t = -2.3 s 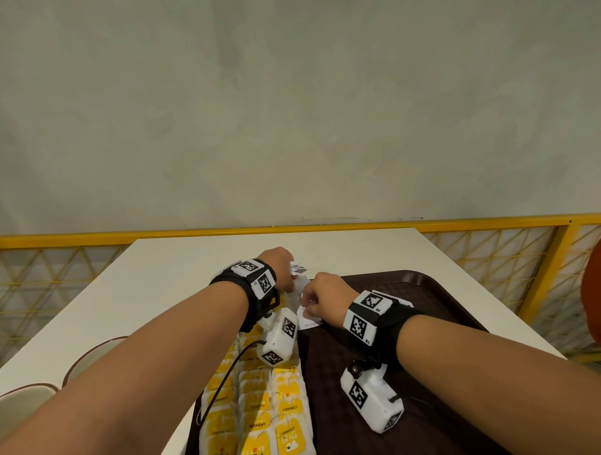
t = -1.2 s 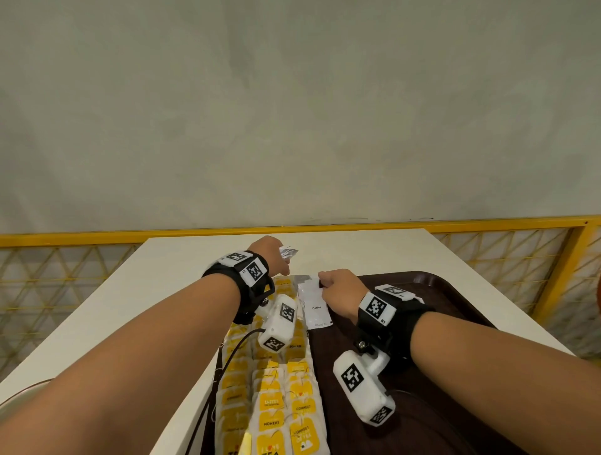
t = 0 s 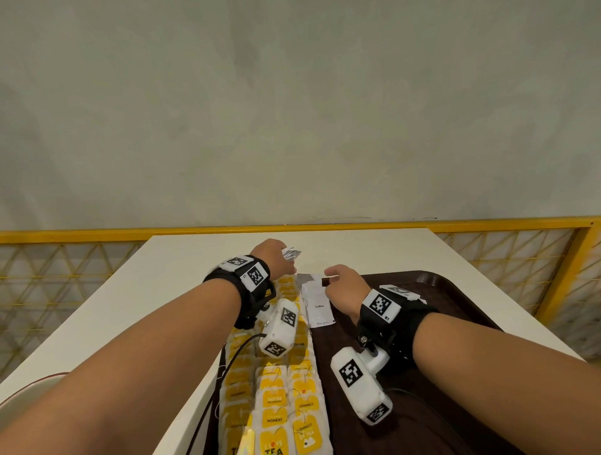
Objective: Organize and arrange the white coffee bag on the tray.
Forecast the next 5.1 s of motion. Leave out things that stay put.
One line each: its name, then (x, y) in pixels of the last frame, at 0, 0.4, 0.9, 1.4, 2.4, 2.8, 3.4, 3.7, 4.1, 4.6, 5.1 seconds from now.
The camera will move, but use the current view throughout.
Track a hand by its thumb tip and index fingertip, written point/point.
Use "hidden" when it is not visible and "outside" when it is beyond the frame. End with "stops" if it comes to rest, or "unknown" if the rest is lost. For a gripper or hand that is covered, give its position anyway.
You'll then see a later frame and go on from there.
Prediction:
small stack of white coffee sachets: (291, 254) (291, 254) (307, 255) (305, 256) (306, 263) (307, 260) (316, 273) (316, 276) (319, 278) (315, 279) (309, 269)
white coffee sachet: hidden hidden hidden hidden (314, 263) (329, 310) (326, 327) (327, 333) (328, 335) (326, 333) (324, 328)
left hand: (295, 267)/(286, 262) (293, 266)/(285, 261) (302, 268)/(298, 261) (301, 265)/(296, 258) (304, 215)/(326, 255) (317, 287)/(306, 276) (310, 295)/(308, 284) (310, 297)/(309, 285) (314, 298)/(314, 287) (313, 301)/(310, 290) (307, 284)/(304, 280)
right hand: (331, 289)/(326, 271) (329, 288)/(327, 271) (328, 287)/(321, 272) (329, 291)/(324, 273) (312, 255)/(314, 255) (327, 304)/(331, 299) (321, 318)/(329, 301) (327, 334)/(331, 306) (326, 327)/(331, 301) (325, 343)/(331, 318) (322, 334)/(329, 317)

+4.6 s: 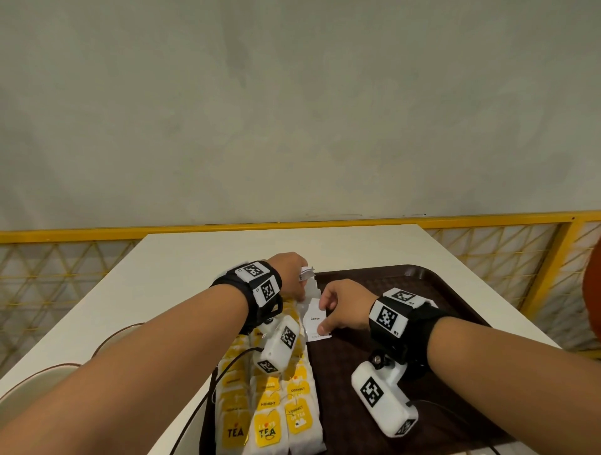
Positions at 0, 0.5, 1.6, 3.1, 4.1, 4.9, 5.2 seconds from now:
small stack of white coffee sachets: (307, 273) (301, 264) (306, 262) (323, 342) stops
left hand: (305, 295)/(303, 283) (299, 278)/(297, 274) (317, 239)/(335, 237) (310, 306)/(315, 304) (260, 282)/(260, 275) (262, 280)/(249, 284) (260, 275)/(250, 283)
right hand: (317, 333)/(322, 310) (314, 324)/(321, 309) (309, 257)/(304, 255) (325, 340)/(330, 320) (335, 332)/(326, 313) (327, 307)/(330, 285) (325, 294)/(328, 275)

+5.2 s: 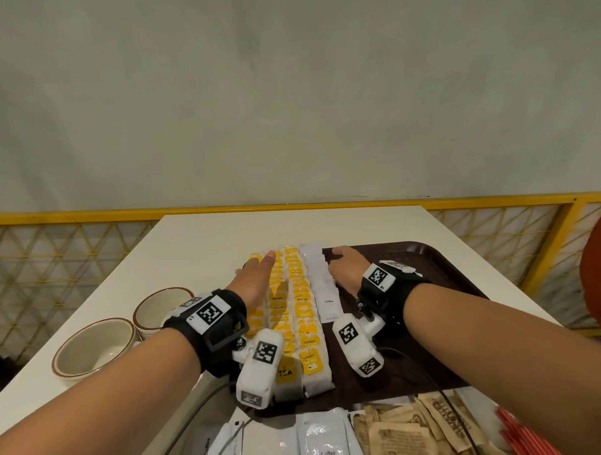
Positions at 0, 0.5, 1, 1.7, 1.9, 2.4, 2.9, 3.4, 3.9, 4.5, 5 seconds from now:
bunch of white coffee sachets: (324, 433) (324, 433) (324, 433) (315, 450) (306, 451) (337, 337) (320, 347) (329, 356) (352, 345) (351, 348) (322, 359)
white coffee sachet: hidden hidden outside (214, 451) (212, 414) (225, 371) (287, 349) (283, 406) (268, 379) (244, 366) hidden
left hand: (275, 247)/(264, 256) (270, 245)/(261, 257) outside/(261, 433) outside/(235, 427) (206, 432)/(214, 406) (214, 382)/(216, 361) (289, 343)/(320, 333) (321, 392)/(326, 389) (293, 383)/(306, 352) (292, 369)/(291, 329) (294, 370)/(299, 333)
right hand: (332, 266)/(335, 250) (333, 263)/(333, 257) outside/(306, 416) outside/(275, 446) outside/(262, 430) (321, 367)/(310, 329) (311, 366)/(303, 328) (318, 381)/(326, 342) (342, 362)/(329, 331) (334, 371)/(333, 343) (317, 395)/(310, 359)

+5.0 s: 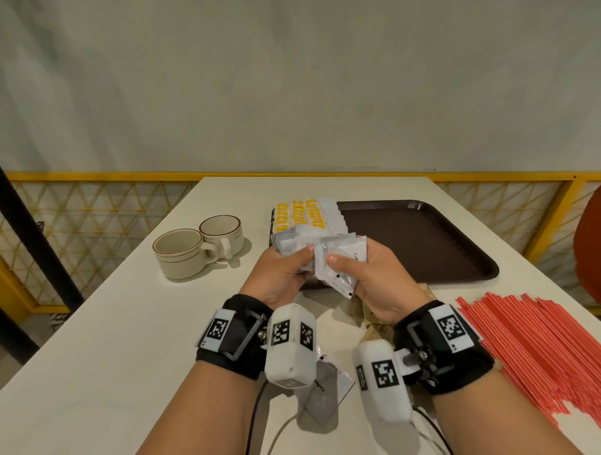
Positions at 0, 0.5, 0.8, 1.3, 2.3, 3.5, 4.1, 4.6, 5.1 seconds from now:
bunch of white coffee sachets: (333, 258) (334, 257) (331, 258) (328, 259) (310, 260) (306, 257) (316, 267) (313, 273) (324, 279)
left hand: (315, 247)/(318, 232) (312, 233)/(319, 236) (315, 246)/(318, 238) (325, 242)/(328, 238) (322, 263)/(323, 247) (307, 250)/(310, 243) (295, 227)/(338, 273) (321, 229)/(338, 270) (331, 238)/(348, 257)
right hand: (330, 259)/(326, 240) (335, 258)/(331, 238) (334, 253)/(330, 236) (329, 257)/(324, 241) (365, 247)/(352, 234) (340, 253)/(330, 240) (336, 258)/(326, 251) (311, 290)/(313, 228) (306, 312)/(309, 234)

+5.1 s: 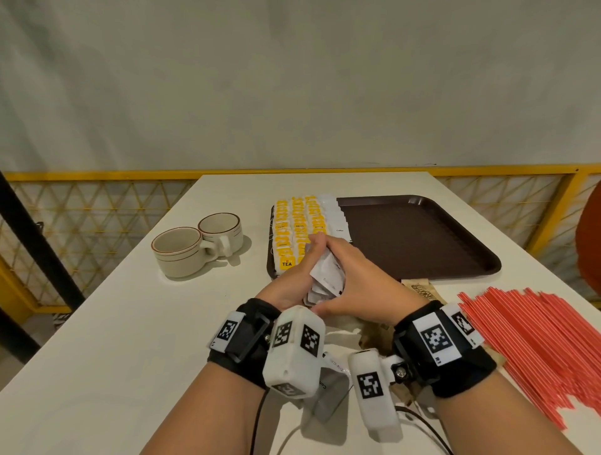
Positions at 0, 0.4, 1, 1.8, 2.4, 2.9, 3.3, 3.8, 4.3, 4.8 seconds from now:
bunch of white coffee sachets: (325, 276) (330, 272) (321, 259) (298, 251) (330, 200) (342, 209) (341, 212) (328, 185) (316, 194) (324, 180)
white coffee sachet: hidden hidden hidden (336, 235) (353, 231) (350, 234) (351, 236) (344, 239) (342, 241) (346, 235)
left hand: (331, 235)/(349, 254) (315, 225)/(354, 255) (344, 251)/(352, 260) (306, 221)/(325, 248) (330, 213)/(325, 215) (335, 223)/(331, 217) (336, 220)/(332, 219) (329, 197)/(321, 196) (321, 207)/(314, 209) (337, 170)/(342, 187)
right hand: (307, 309)/(309, 231) (314, 307)/(309, 240) (318, 297)/(311, 230) (338, 243)/(335, 238) (357, 234)/(355, 226) (352, 237)/(352, 231) (355, 234)/(357, 225) (349, 233)/(356, 224) (347, 242)/(345, 221) (335, 193)/(335, 194)

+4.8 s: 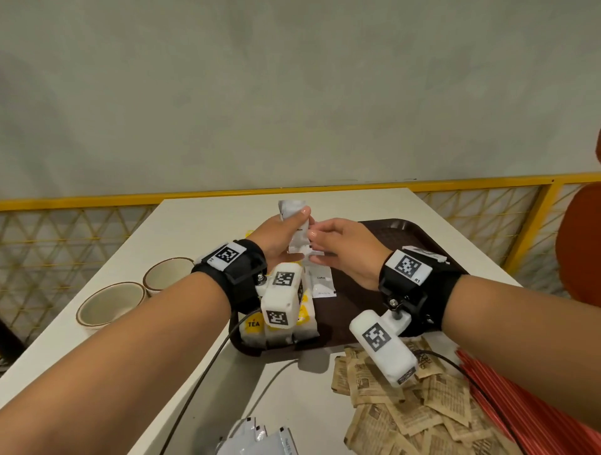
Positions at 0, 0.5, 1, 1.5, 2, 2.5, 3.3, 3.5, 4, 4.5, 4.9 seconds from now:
bunch of white coffee sachets: (295, 218) (299, 215) (305, 218) (321, 250) (322, 256) (302, 227) (345, 303) (342, 313) (339, 317) (331, 308) (331, 315)
white coffee sachet: hidden (316, 235) (335, 242) (342, 289) (332, 298) (328, 308) (329, 315) hidden hidden hidden hidden
left hand: (309, 206)/(316, 225) (297, 197)/(323, 217) (319, 215)/(317, 214) (320, 267)/(312, 262) (318, 268)/(308, 266) (315, 227)/(309, 238) (333, 287)/(331, 289) (330, 293)/(331, 293) (318, 259)/(329, 266) (300, 277)/(308, 278) (301, 269)/(310, 273)
right hand: (308, 235)/(309, 234) (316, 235)/(312, 228) (334, 241)/(331, 231) (342, 291)/(347, 284) (330, 298)/(341, 285) (328, 295)/(341, 281) (348, 306)/(351, 304) (350, 325)/(349, 313) (336, 320)/(348, 308) (328, 311)/(343, 291) (343, 323)/(339, 300)

